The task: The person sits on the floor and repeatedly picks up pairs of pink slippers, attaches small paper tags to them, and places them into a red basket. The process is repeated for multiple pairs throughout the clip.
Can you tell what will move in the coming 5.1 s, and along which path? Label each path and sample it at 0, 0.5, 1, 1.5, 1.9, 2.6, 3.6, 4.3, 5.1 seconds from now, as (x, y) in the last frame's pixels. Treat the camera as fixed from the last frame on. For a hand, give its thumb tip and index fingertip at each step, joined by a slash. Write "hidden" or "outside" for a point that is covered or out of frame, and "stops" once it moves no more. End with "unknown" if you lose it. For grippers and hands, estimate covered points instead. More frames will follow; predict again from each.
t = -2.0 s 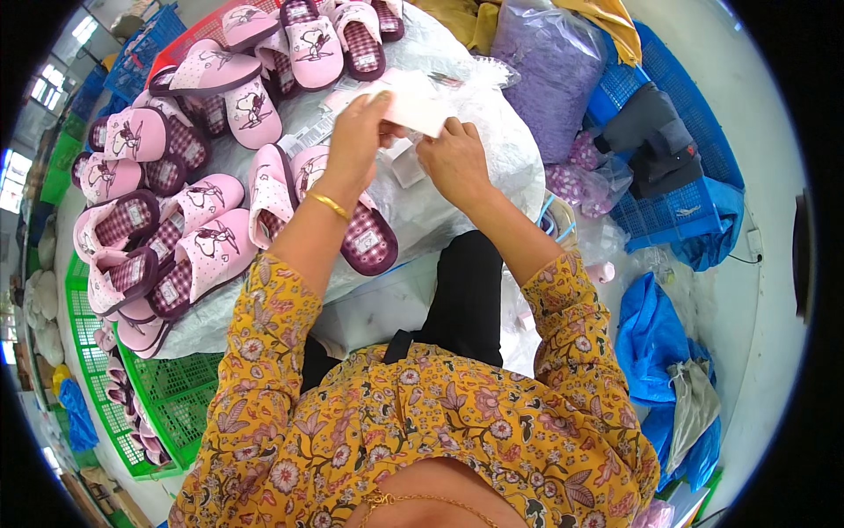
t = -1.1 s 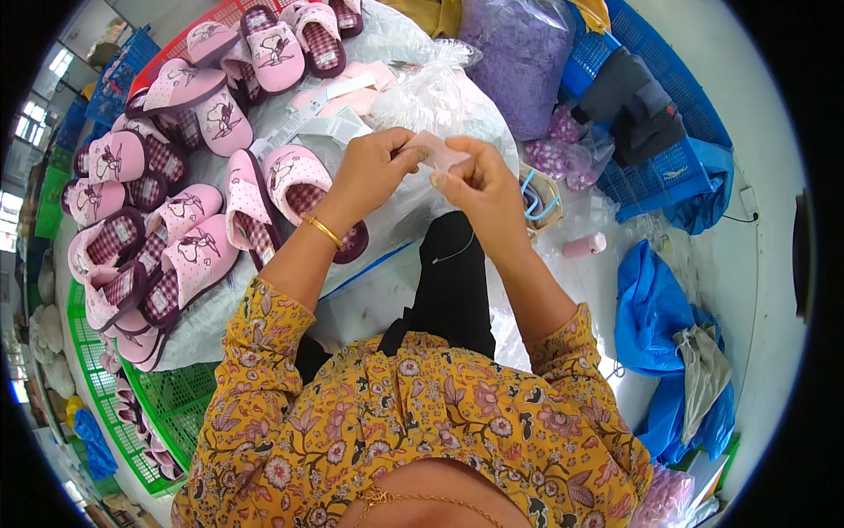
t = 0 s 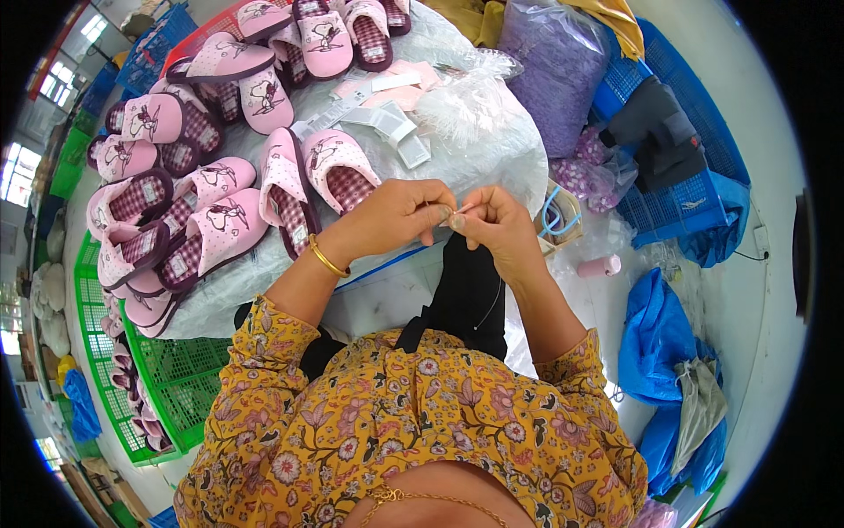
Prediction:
pink paper tag: (454, 213) hidden hidden hidden hidden (434, 217) (440, 220) (438, 234) (435, 253)
thin white tag string: (496, 297) (441, 248) (441, 226) (441, 226) hidden hidden hidden hidden hidden
white barcode and QR tag: hidden hidden hidden (347, 100) (374, 105) (390, 120) (374, 118) (390, 174) (392, 212)
left hand: (447, 212)/(450, 213) (431, 216)/(427, 215) (346, 123)/(332, 109) (320, 110)/(320, 109) (343, 118)/(331, 114) (361, 94)/(361, 72) (365, 123)/(364, 114) (385, 190)/(372, 165) (389, 196)/(387, 194)
right hand: (454, 218)/(463, 205) (444, 220)/(446, 205) (442, 211)/(439, 201) (446, 219)/(443, 209) (464, 149)/(465, 143) (436, 118)/(438, 112) (400, 125)/(402, 118) (402, 184)/(403, 172) (419, 205)/(420, 184)

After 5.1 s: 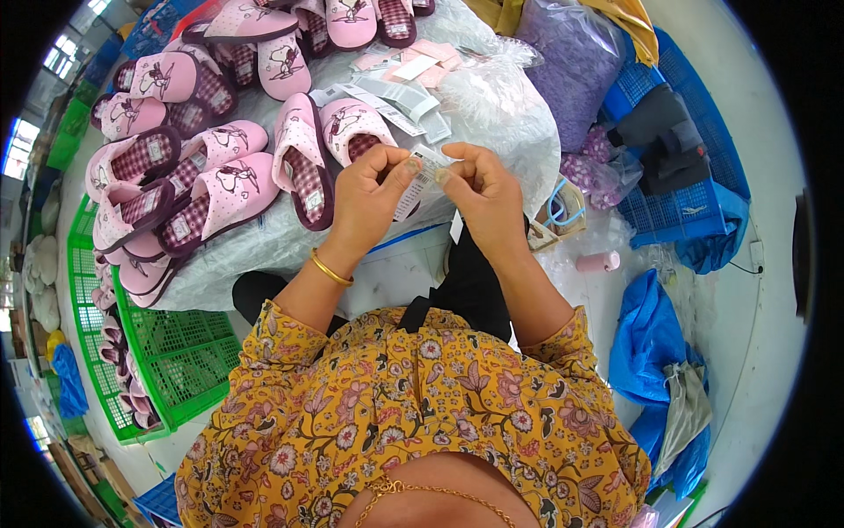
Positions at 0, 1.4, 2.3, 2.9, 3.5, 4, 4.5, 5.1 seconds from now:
thin white tag string: hidden (442, 240) (450, 162) (457, 169) (463, 177) hidden hidden (449, 179)
white barcode and QR tag: (415, 182) (421, 206) (425, 188) (437, 199) (438, 190) (474, 196) (494, 219) (478, 255)
white printed paper label: hidden hidden hidden hidden (387, 82) (471, 158) (469, 188) (438, 185)
left hand: (414, 166)/(411, 165) (418, 198)/(418, 203) (322, 96)/(326, 83) (366, 89)/(380, 75) (371, 89)/(386, 73) (443, 198)/(461, 192) (457, 211)/(450, 158) (430, 184)/(423, 179)
right hand: (444, 177)/(446, 158) (427, 206)/(428, 197) (451, 170)/(453, 160) (459, 180)/(462, 170) (463, 187)/(464, 178) (480, 146)/(474, 141) (473, 155)/(473, 148) (451, 189)/(458, 163)

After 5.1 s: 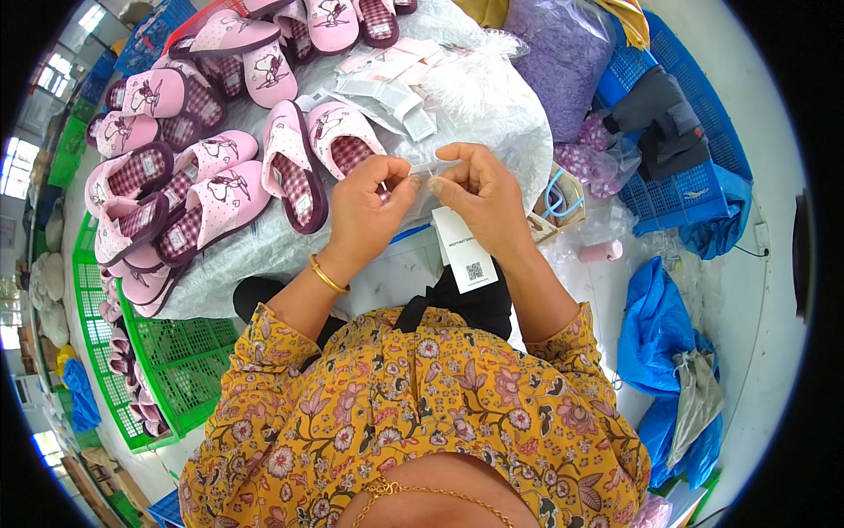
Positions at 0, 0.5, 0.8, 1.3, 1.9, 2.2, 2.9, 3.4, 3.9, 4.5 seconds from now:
thin white tag string: (433, 176) (430, 190) (429, 200) (421, 192) (447, 174) (454, 178) (454, 183) (454, 184) (454, 184) hidden
white barcode and QR tag: (466, 251) (467, 255) (476, 267) (427, 254) (450, 210) (469, 208) (468, 219) (469, 219) (466, 219) (468, 230)
white printed paper label: (422, 182) (428, 176) (452, 239) (418, 247) (449, 206) (446, 205) (441, 201) (442, 206) (439, 208) (440, 216)
left hand: (413, 182)/(406, 177) (414, 188)/(408, 184) (416, 196)/(417, 192) (410, 182)/(407, 181) (351, 66)/(351, 55) (365, 63)/(356, 59) (372, 65)/(360, 64) (373, 73)/(376, 67) (374, 71)/(365, 62) (364, 52)/(362, 55)
right hand: (434, 185)/(441, 159) (432, 190)/(435, 166) (432, 202)/(437, 190) (432, 200)/(438, 178) (450, 183)/(449, 175) (456, 185)/(458, 177) (457, 189)/(457, 181) (457, 191)/(458, 184) (457, 192)/(458, 185) (452, 197)/(454, 189)

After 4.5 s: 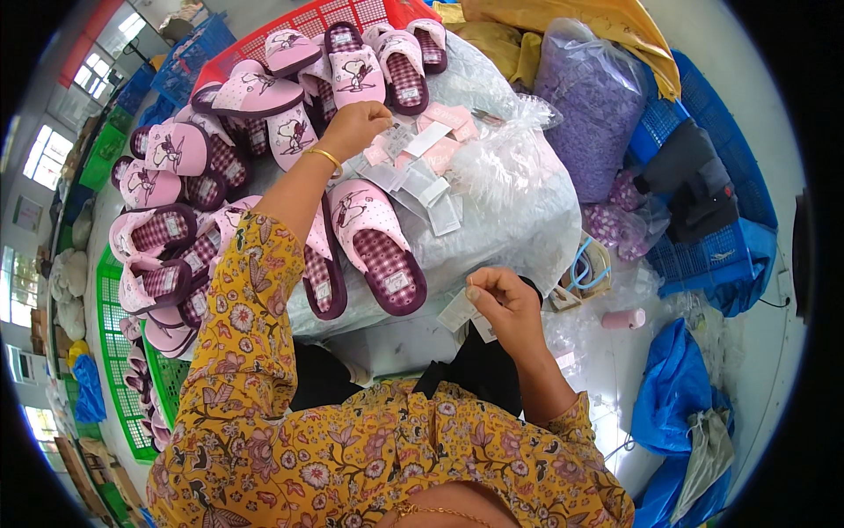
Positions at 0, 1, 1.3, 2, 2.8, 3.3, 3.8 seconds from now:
white barcode and QR tag: (484, 326) (457, 312) (467, 313) (462, 367) (392, 342) stops
white printed paper label: (458, 310) (424, 299) (432, 307) (434, 367) (398, 332) stops
small gray printed tag: (390, 128) (447, 235) (449, 247) (425, 333) hidden hidden hidden
left hand: (390, 121)/(388, 122) (420, 240)/(430, 226) (422, 250)/(431, 241) (414, 323)/(414, 313) (363, 249)/(364, 241) (355, 246)/(367, 241) (354, 246)/(366, 241)
right hand: (471, 292)/(474, 283) (434, 247)/(443, 219) (437, 256)/(444, 239) (437, 329)/(438, 319) (386, 271)/(392, 249) (385, 271)/(393, 245) (379, 272)/(389, 247)

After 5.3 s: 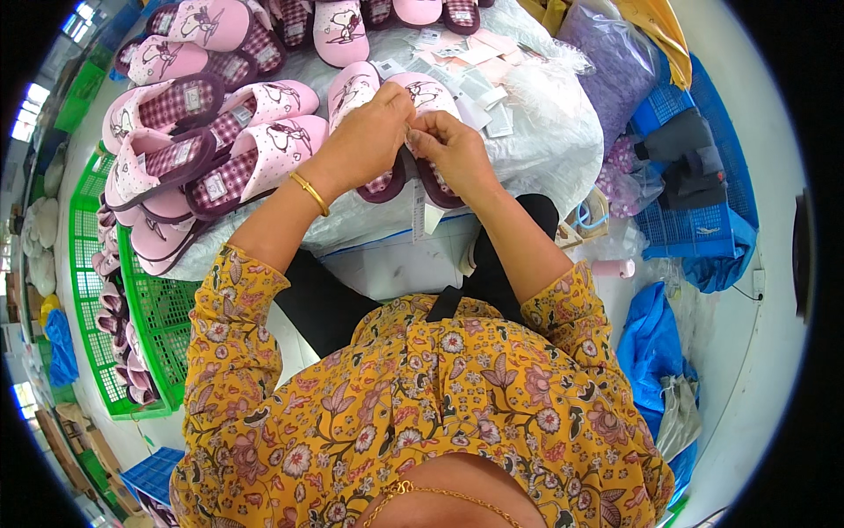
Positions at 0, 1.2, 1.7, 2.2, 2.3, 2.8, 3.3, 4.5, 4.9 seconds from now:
pink Snoopy slipper with plaid insole: (433, 132) (448, 124) stops
pink Snoopy slipper with plaid insole: (361, 127) (373, 133) stops
pink paper tag: hidden hidden hidden hidden hidden hidden hidden (453, 249) (472, 226)
white barcode and QR tag: (430, 215) (446, 219) (447, 217) (447, 216) (447, 216) (444, 217) (443, 198) (424, 198) (442, 180)
left hand: (402, 126)/(406, 118) (372, 135)/(385, 115) (376, 140)/(392, 120) (378, 141)/(393, 121) (377, 141)/(393, 121) (384, 129)/(388, 121) (381, 118)/(383, 114) (384, 127)/(386, 122) (390, 129)/(390, 123)
right hand: (413, 132)/(413, 132) (400, 144)/(409, 126) (409, 139)/(412, 122) (411, 139)/(413, 123) (410, 138)/(412, 123) (403, 133)/(407, 120) (470, 212)/(474, 199) (454, 193)/(454, 202) (471, 168)/(471, 181)

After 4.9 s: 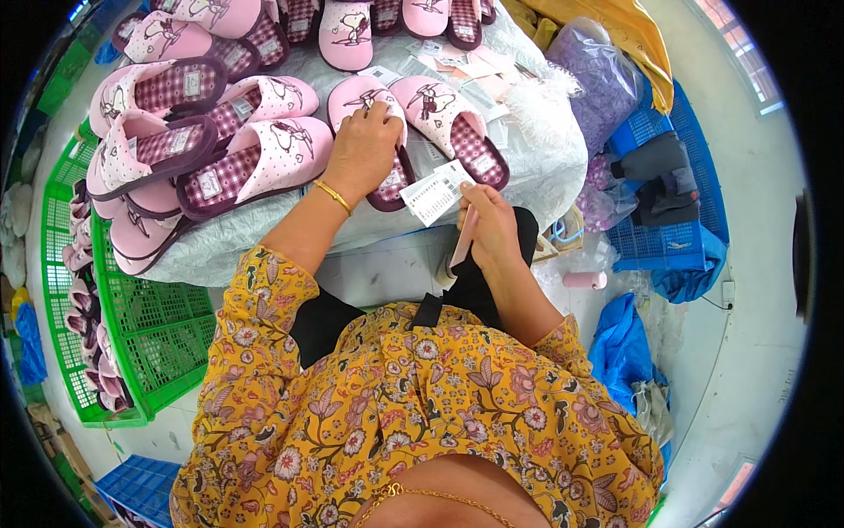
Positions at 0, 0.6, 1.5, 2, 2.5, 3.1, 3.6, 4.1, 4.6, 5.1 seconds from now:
pink paper tag: (464, 238) (464, 204) (462, 151) (465, 175) (460, 177) (457, 161) (454, 170) (452, 171) (448, 169) (455, 167)
thin white tag string: hidden hidden (452, 126) hidden hidden (445, 136) (444, 145) (443, 147) (443, 153) hidden
white barcode and QR tag: (437, 191) (435, 151) (447, 158) (427, 155) (428, 155) (428, 171) (419, 179) (418, 180) (414, 184) (423, 175)
left hand: (388, 137)/(389, 131) (381, 132)/(382, 122) (415, 111)/(417, 112) (417, 127)/(421, 125) (407, 129)/(409, 126) (429, 140)/(436, 135) (439, 150)/(444, 141) (436, 153)/(440, 145) (437, 154)/(441, 149) (422, 147)/(419, 137)
right hand: (467, 181)/(465, 193) (451, 143)/(458, 137) (469, 152)/(475, 139) (461, 153)/(463, 151) (461, 148)/(466, 146) (449, 155)/(459, 141) (443, 159)/(460, 143) (444, 159)/(461, 144) (447, 161)/(458, 147) (453, 159)/(463, 149)

